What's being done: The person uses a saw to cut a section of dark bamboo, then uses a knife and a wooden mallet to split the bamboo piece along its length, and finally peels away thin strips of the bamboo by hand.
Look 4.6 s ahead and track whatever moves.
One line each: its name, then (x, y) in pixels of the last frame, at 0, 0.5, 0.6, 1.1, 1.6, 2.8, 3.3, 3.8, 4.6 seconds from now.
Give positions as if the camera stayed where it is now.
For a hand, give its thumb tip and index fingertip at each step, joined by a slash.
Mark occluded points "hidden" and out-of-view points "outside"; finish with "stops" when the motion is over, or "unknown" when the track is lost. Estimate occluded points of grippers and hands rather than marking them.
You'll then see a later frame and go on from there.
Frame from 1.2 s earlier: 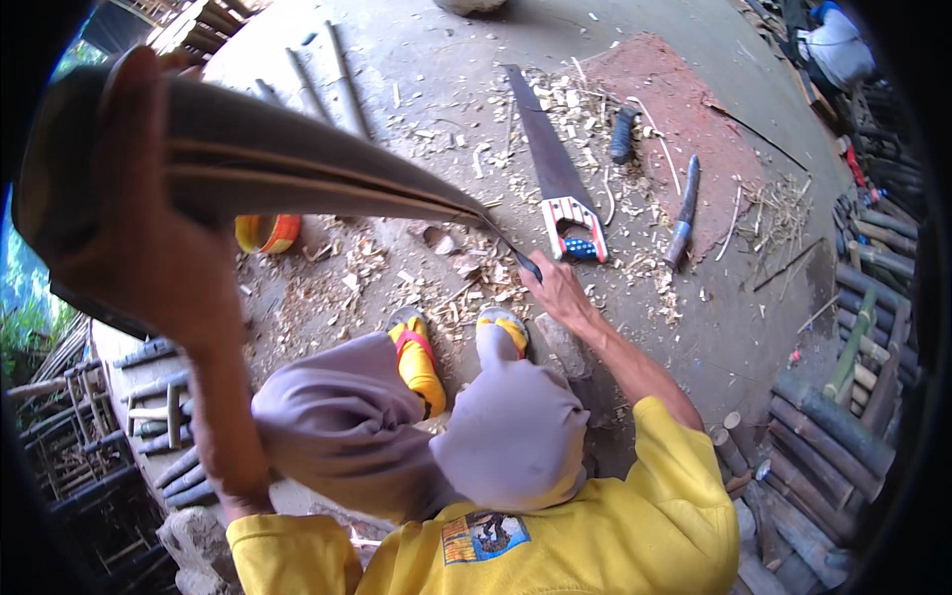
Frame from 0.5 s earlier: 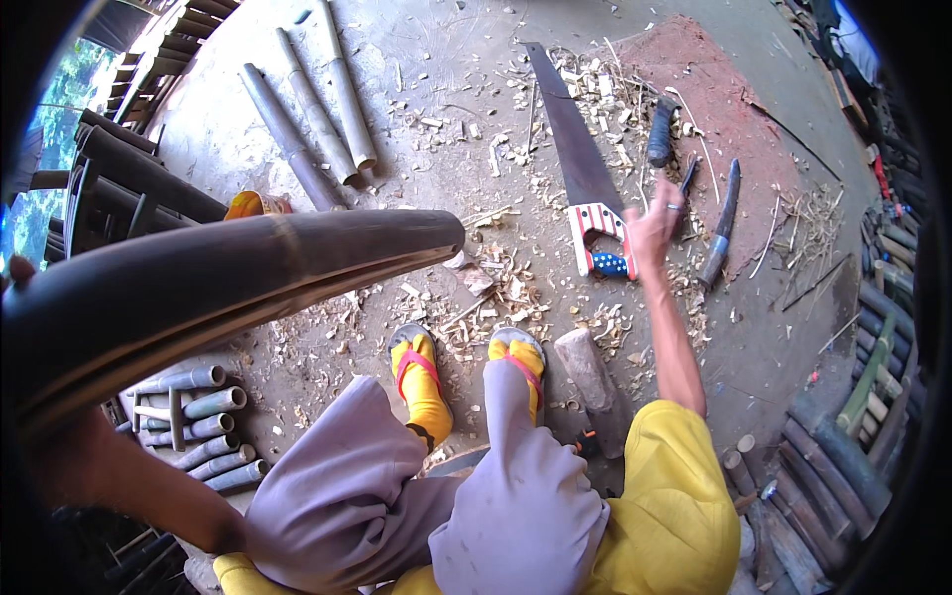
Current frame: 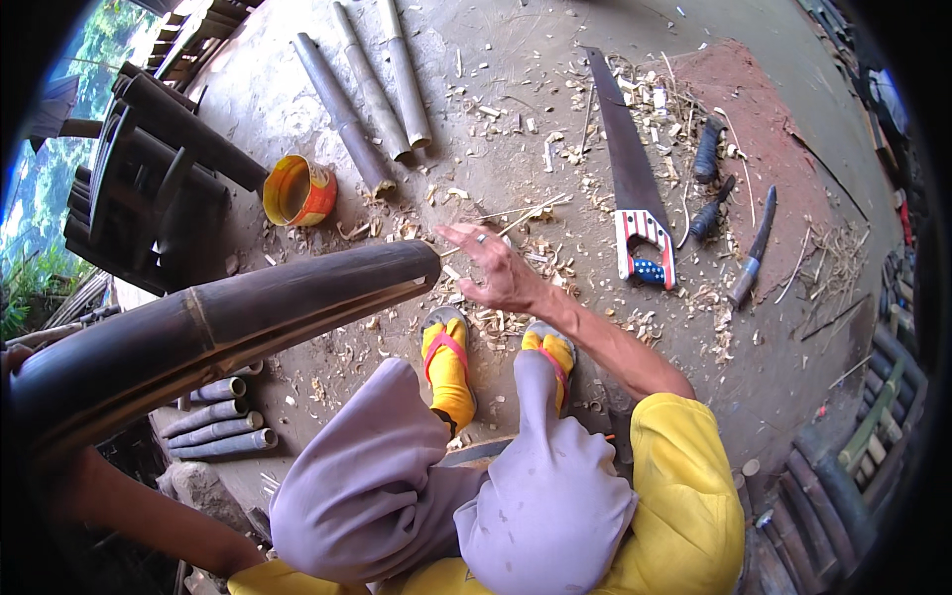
split dark bamboo pole: hidden (213, 324) (219, 325) (236, 328) (259, 318) (262, 326) (259, 316) (270, 255) (411, 68)
thin bamboo strips: (513, 225) (503, 208) (495, 198) hidden hidden hidden hidden hidden hidden
handful of bamboo shavings: hidden hidden hidden (510, 300) (510, 300) (530, 305) (610, 5) hidden hidden
right hand: (461, 274)/(439, 231) (556, 214)/(543, 199) (536, 213)/(523, 196) (744, 259)/(744, 246) (569, 249)/(563, 217) (547, 312)/(528, 297) (606, 1)/(596, 14) (450, 390)/(439, 326) (437, 88)/(458, 89)

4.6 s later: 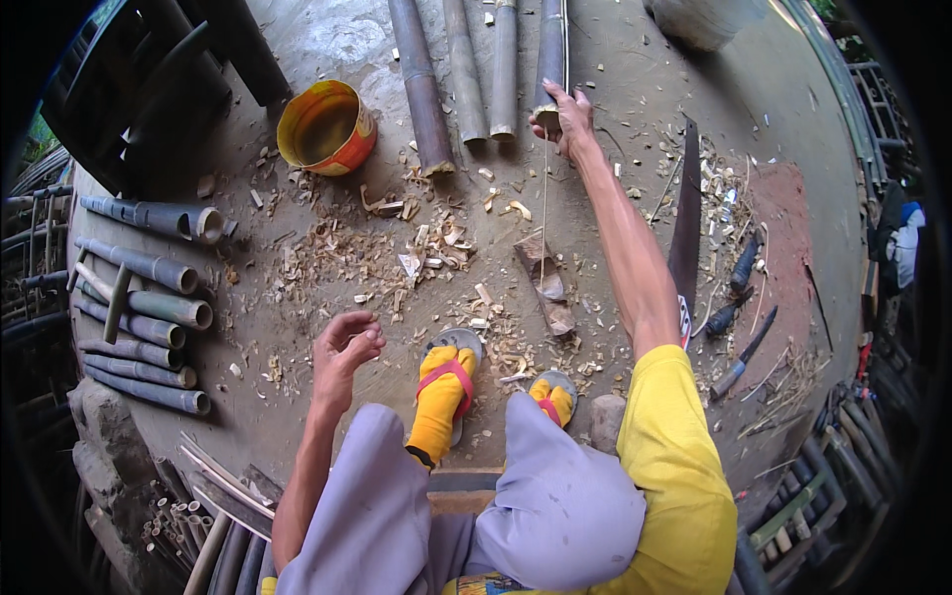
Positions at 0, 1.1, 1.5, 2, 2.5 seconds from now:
split dark bamboo pole: (552, 52) (575, 58) stops
dark bamboo tube: (419, 82) (423, 67) (458, 168) (576, 133) (468, 293)
left hand: (370, 332)/(369, 316) (424, 337)/(420, 320) (408, 290)/(410, 280) (439, 267)/(440, 216) (384, 314)/(391, 270)
right hand: (540, 81)/(551, 89) (423, 165)/(430, 123) (483, 311)/(487, 261) (545, 315)/(574, 289) (553, 334)/(573, 320)

